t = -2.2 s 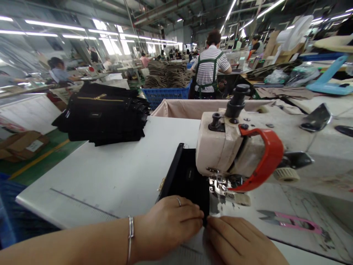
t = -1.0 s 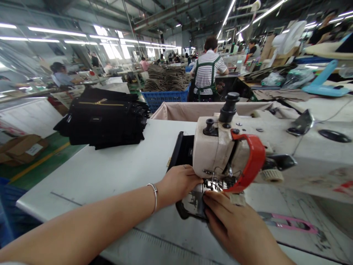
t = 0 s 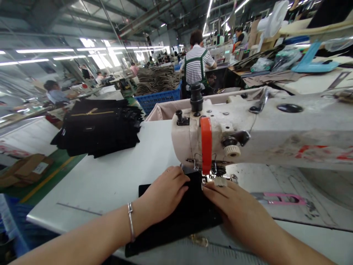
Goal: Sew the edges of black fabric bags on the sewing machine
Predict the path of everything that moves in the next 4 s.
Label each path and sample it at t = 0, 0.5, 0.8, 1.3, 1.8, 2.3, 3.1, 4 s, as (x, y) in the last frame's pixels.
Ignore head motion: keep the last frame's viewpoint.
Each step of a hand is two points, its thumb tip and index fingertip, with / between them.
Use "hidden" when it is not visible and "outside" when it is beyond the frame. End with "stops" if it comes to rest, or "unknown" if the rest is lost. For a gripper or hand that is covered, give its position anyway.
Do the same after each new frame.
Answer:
black fabric bag with gold zipper: (175, 215) (177, 209) (176, 198) (173, 192) (173, 182) (172, 163) (171, 166) (170, 162)
left hand: (186, 188)/(192, 183) (193, 200)/(205, 191) (192, 190)/(203, 181) (202, 231)/(207, 206) (199, 205)/(205, 195) (195, 186)/(199, 182) (199, 183)/(201, 185) (199, 179)/(201, 181)
right hand: (223, 202)/(201, 191) (222, 213)/(206, 208) (221, 207)/(203, 200) (222, 201)/(209, 206) (219, 200)/(202, 188) (219, 191)/(210, 182) (214, 190)/(205, 186) (213, 185)/(204, 181)

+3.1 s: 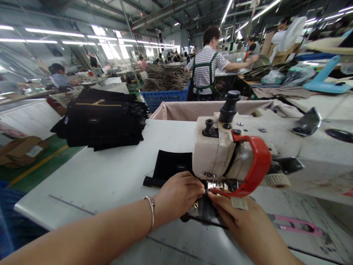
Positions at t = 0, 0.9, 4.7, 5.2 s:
left hand: (205, 194)/(207, 196) (205, 189)/(207, 192) (108, 138)/(109, 131) (119, 134)/(119, 127)

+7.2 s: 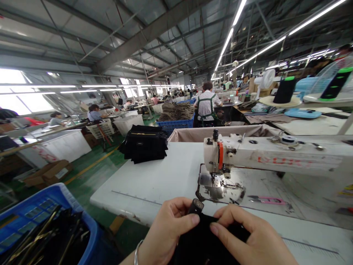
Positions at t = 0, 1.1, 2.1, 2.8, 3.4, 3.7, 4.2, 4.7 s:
black fabric bag with gold zipper: (203, 240) (188, 183) (192, 186) (194, 185) (194, 185) (194, 184) (195, 177) (195, 178)
left hand: (202, 221)/(201, 211) (205, 172)/(204, 169) (209, 188)/(219, 186) (214, 210)/(219, 189) (207, 195)/(217, 191) (210, 194)/(217, 191) (212, 191)/(216, 191) (214, 193)/(217, 195)
right hand: (215, 225)/(220, 235) (210, 193)/(205, 193) (218, 200)/(212, 199) (240, 197)/(235, 192) (223, 203)/(218, 206) (224, 203)/(218, 204) (224, 198)/(218, 199) (227, 197)/(221, 201)

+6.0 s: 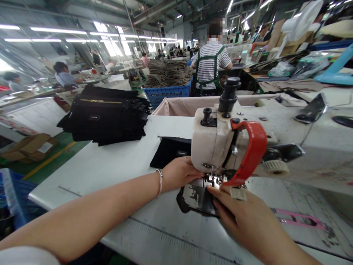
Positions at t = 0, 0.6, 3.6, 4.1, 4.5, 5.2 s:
black fabric bag with gold zipper: (174, 156) (184, 229) (184, 188) (186, 170) (186, 155) (183, 155)
left hand: (202, 176)/(205, 176) (199, 194)/(207, 188) (195, 235)/(207, 243) (197, 201)/(208, 206) (199, 181)/(206, 187) (200, 179)/(205, 183)
right hand: (221, 200)/(209, 190) (222, 207)/(206, 197) (219, 250)/(203, 237) (219, 214)/(205, 210) (222, 200)/(206, 195) (218, 202)/(206, 198)

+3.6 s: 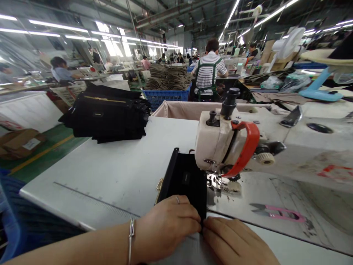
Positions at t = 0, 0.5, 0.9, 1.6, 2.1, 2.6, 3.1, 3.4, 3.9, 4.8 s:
black fabric bag with gold zipper: (184, 185) (186, 169) (186, 155) (183, 155) (170, 188) (179, 202) (178, 202) (176, 200) (175, 190) (177, 183)
left hand: (194, 228)/(205, 235) (195, 198)/(206, 202) (198, 179)/(204, 186) (199, 178)/(203, 182) (199, 193)/(201, 191) (196, 203)/(210, 195) (204, 200)/(210, 199) (209, 226)/(214, 210) (207, 226)/(212, 206) (205, 210)/(210, 201)
right hand: (217, 241)/(201, 231) (216, 209)/(203, 206) (219, 197)/(205, 192) (215, 199)/(204, 196) (217, 202)/(204, 195) (223, 211)/(204, 207) (222, 223)/(206, 224) (224, 216)/(208, 216) (223, 204)/(205, 192) (225, 208)/(206, 195)

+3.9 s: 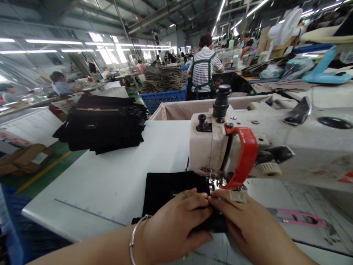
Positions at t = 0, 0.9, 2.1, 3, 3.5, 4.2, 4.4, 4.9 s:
black fabric bag with gold zipper: (175, 199) (178, 191) (174, 169) (174, 172) (175, 172) (175, 167) stops
left hand: (212, 238)/(217, 214) (209, 219)/(214, 209) (201, 194)/(204, 189) (207, 195)/(208, 196) (208, 193)/(208, 195) (205, 185)/(205, 188) stops
right hand: (229, 211)/(208, 198) (231, 215)/(210, 202) (220, 202)/(216, 199) (219, 201)/(210, 195) (220, 200)/(211, 200) (221, 194)/(211, 191) (219, 193)/(211, 189) (218, 192)/(210, 188)

